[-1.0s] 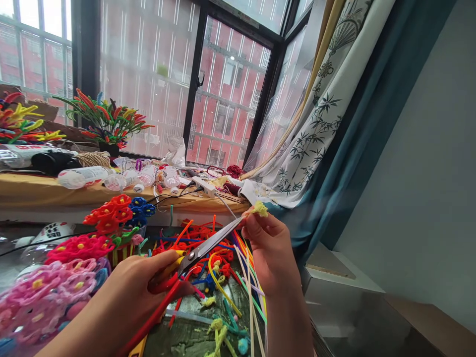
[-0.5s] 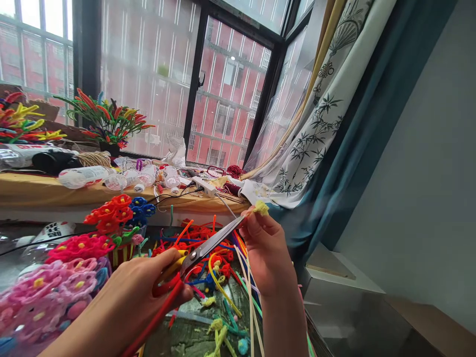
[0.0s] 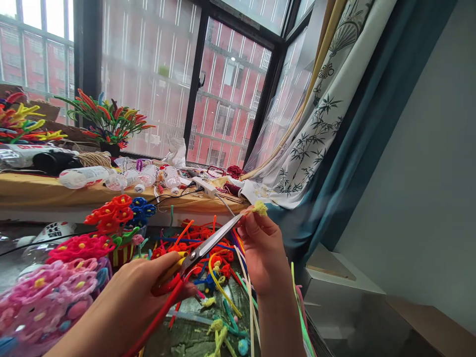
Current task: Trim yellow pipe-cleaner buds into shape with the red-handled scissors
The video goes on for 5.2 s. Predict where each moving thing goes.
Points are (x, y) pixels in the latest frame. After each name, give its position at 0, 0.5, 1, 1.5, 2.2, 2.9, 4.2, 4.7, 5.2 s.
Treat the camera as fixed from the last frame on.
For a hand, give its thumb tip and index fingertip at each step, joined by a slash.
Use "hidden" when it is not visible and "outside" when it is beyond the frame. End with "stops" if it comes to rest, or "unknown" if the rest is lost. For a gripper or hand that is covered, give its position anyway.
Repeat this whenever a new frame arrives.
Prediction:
red-handled scissors: (187, 263) (185, 261) (184, 259) (186, 259) (187, 259) (186, 261) (185, 262) (184, 262) (162, 241)
yellow pipe-cleaner bud: (260, 208) (258, 208) (255, 210) (248, 211) (252, 210) (251, 210) (258, 211) (257, 211) (227, 215)
left hand: (193, 281)/(167, 291) (179, 282)/(171, 282) (184, 277)/(173, 279) (185, 277)/(168, 283) (189, 278)/(176, 279) (186, 277)/(174, 285) (185, 282)/(164, 292) (185, 280)/(161, 293) (185, 250)/(163, 286)
right hand: (247, 213)/(246, 212) (245, 214)/(247, 213) (238, 215)/(241, 218) (229, 220)/(233, 217) (234, 217)/(235, 215) (234, 216)/(237, 214) (243, 216)/(244, 214) (240, 216)/(244, 217) (213, 225)/(214, 232)

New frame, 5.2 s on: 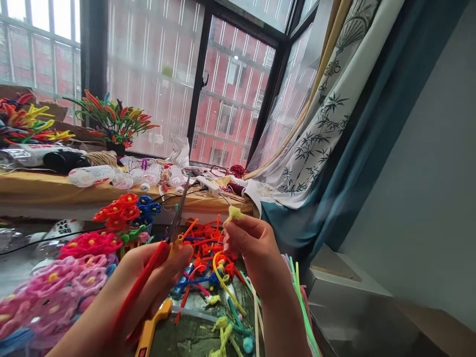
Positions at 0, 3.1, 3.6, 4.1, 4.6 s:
red-handled scissors: (170, 238) hidden (176, 255) stops
yellow pipe-cleaner bud: (234, 213) (251, 216) (257, 216) (261, 215) (261, 214)
right hand: (221, 224)/(222, 230) (249, 212)/(246, 208) (255, 216)/(256, 206) (259, 215)/(261, 204) (261, 213)/(260, 206)

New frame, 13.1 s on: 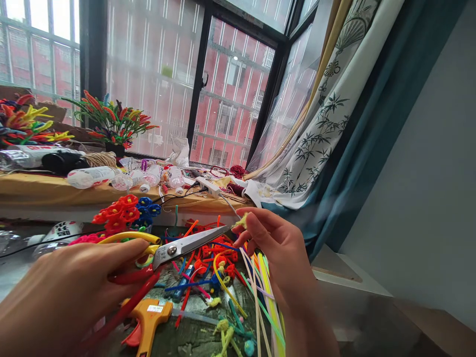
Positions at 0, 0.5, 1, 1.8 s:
red-handled scissors: hidden (159, 245) (164, 247) (169, 253)

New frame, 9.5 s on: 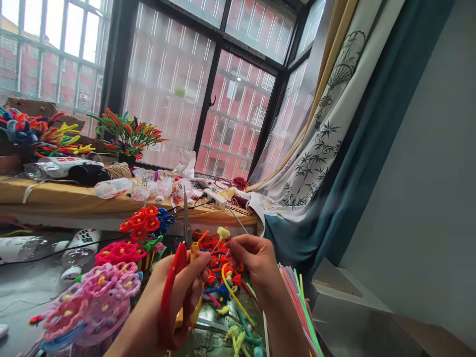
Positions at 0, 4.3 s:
yellow pipe-cleaner bud: (223, 234) (273, 230)
right hand: (226, 242)/(226, 250) (276, 229)/(267, 227)

